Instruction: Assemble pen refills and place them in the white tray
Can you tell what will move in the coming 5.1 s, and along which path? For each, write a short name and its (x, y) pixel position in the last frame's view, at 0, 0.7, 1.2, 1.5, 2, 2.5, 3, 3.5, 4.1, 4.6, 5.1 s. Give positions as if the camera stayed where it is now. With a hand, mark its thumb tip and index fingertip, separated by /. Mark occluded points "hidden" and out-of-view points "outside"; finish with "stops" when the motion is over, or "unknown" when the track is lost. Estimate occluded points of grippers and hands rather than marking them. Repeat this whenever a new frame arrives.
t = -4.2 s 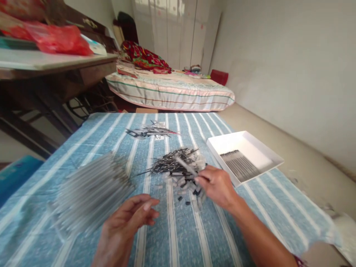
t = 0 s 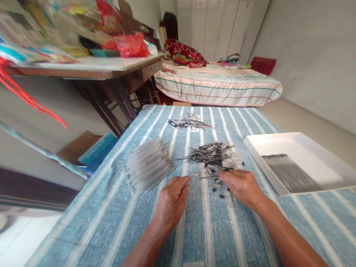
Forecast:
translucent pen barrel: (186, 182) (189, 194) (189, 197) (191, 199) (187, 190) (190, 192) (188, 189) (192, 192) (200, 197) stops
black ink refill: (210, 177) (206, 187) (206, 191) (203, 194) hidden hidden hidden hidden hidden hidden hidden
black pen end plug: hidden hidden hidden hidden hidden hidden hidden (213, 189) (209, 192) (206, 193) (205, 194)
left hand: (188, 186)/(192, 180) (193, 196)/(199, 195) (193, 199)/(201, 200) (196, 201)/(204, 200) (194, 193)/(193, 184) (197, 196)/(198, 188) (192, 190)/(197, 183) (195, 196)/(200, 187) (202, 202)/(207, 194) (203, 201)/(207, 196) (205, 200)/(207, 195)
right hand: (224, 177)/(219, 179) (223, 183)/(219, 186) (222, 186)/(219, 191) (217, 190)/(213, 194) (226, 172)/(223, 170) (224, 172)/(223, 171) (224, 182)/(223, 186) (217, 192)/(215, 196) (212, 193)/(210, 191) (210, 193)/(207, 191) (208, 194)/(205, 194)

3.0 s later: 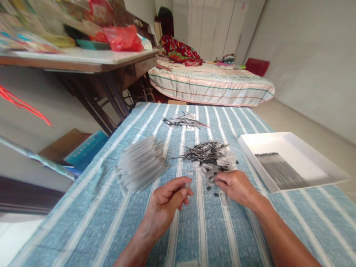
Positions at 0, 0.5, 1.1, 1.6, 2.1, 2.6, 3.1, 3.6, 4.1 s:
translucent pen barrel: (182, 188) (186, 192) (194, 196) (194, 198) (193, 198) (193, 202) stops
black pen end plug: hidden (208, 188) (203, 191) (201, 192) (199, 193) (201, 199) (201, 201) (201, 203) (201, 200)
left hand: (187, 190)/(191, 182) (189, 195)/(194, 186) (196, 201)/(201, 193) (197, 201)/(201, 196) (199, 200)/(201, 194) (199, 207)/(200, 204) (198, 212)/(203, 213) (196, 211)/(200, 211) (197, 208)/(198, 208)
right hand: (219, 181)/(217, 185) (212, 191)/(209, 195) (206, 192)/(204, 190) (204, 192)/(201, 191) (202, 193)/(199, 193) (203, 202)/(201, 203) (201, 202)/(210, 215) (202, 208)/(201, 210) (200, 205)/(202, 204)

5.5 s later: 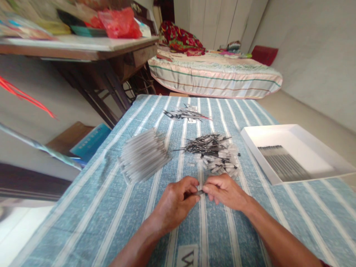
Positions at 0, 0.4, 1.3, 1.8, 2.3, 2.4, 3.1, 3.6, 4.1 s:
translucent pen barrel: (196, 193) (196, 191) (187, 186) (184, 181) (182, 180) (182, 179) (179, 176) (178, 176) (172, 172)
black pen end plug: hidden hidden (188, 166) (177, 165) (174, 166) (173, 166) (169, 164) (165, 163) (154, 164)
left hand: (196, 197)/(199, 192) (196, 194)/(200, 189) (190, 180)/(187, 184) (188, 177)/(187, 177) (186, 176)/(184, 180) (185, 176)/(184, 181) (182, 173)/(182, 177) (181, 171)/(180, 175) (172, 168)/(170, 169)
right hand: (203, 190)/(209, 199) (201, 189)/(207, 195) (225, 171)/(225, 175) (223, 163)/(220, 162) (221, 161)/(218, 163) (220, 161)/(219, 161) (222, 171)/(220, 173) (214, 174)/(214, 176) (207, 180)/(212, 177)

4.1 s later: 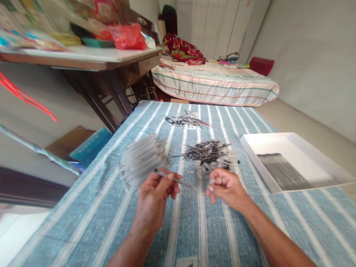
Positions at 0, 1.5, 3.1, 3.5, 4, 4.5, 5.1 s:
translucent pen barrel: (174, 179) (180, 181) (266, 166) (266, 166) (263, 165) (266, 166) hidden
translucent pen cap: (211, 182) (199, 186) hidden hidden hidden hidden hidden
left hand: (174, 175)/(171, 176) (177, 176)/(177, 177) (196, 184)/(195, 184) (197, 185)/(196, 186) unknown
right hand: (208, 188)/(212, 184) (201, 191)/(202, 190) (271, 173)/(271, 176) (271, 171)/(273, 176) (271, 166)/(274, 174) (273, 164)/(275, 172) (217, 171)/(216, 172)

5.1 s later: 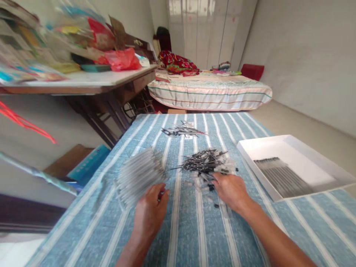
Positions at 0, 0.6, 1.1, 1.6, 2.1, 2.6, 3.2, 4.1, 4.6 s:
translucent pen barrel: hidden hidden hidden (174, 198) (175, 198) (181, 212) (185, 206) (192, 211) (195, 212)
black ink refill: hidden hidden (206, 180) (207, 185) (209, 185) (199, 202) hidden hidden hidden
left hand: (168, 192)/(168, 188) (157, 196)/(158, 196) (159, 200)/(160, 202) (171, 204)/(173, 206) (172, 204)/(175, 205) (184, 214)/(187, 217) (191, 212)/(190, 210) (195, 217)/(201, 199) (197, 220)/(202, 201)
right hand: (216, 182)/(215, 182) (220, 182)/(220, 185) (221, 186)/(221, 189) (224, 186)/(224, 192) (225, 186)/(225, 192) (214, 196)/(216, 203) (221, 198)/(222, 203) (211, 201)/(210, 202) (208, 201)/(204, 200)

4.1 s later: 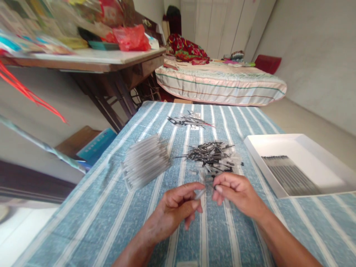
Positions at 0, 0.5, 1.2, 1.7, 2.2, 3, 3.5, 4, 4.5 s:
translucent pen barrel: (196, 197) (199, 199) (198, 199) (199, 201) (198, 201) (199, 203) (199, 199) (182, 195) (176, 184)
black pen end plug: (214, 187) (209, 189) (206, 193) (207, 194) (208, 196) hidden hidden (183, 171) (161, 168)
left hand: (199, 203)/(205, 187) (201, 206)/(207, 189) (201, 206)/(208, 205) (200, 209)/(205, 211) (200, 209)/(206, 211) (200, 209)/(206, 212) (198, 203)/(201, 208) (189, 186)/(185, 192) (179, 178)/(178, 177)
right hand: (216, 189)/(214, 191) (213, 189)/(209, 188) (209, 195)/(205, 193) (208, 195)/(212, 205) (208, 198)/(211, 203) (208, 199)/(211, 202) (207, 194)/(212, 201) (214, 184)/(216, 187) (208, 195)/(209, 198)

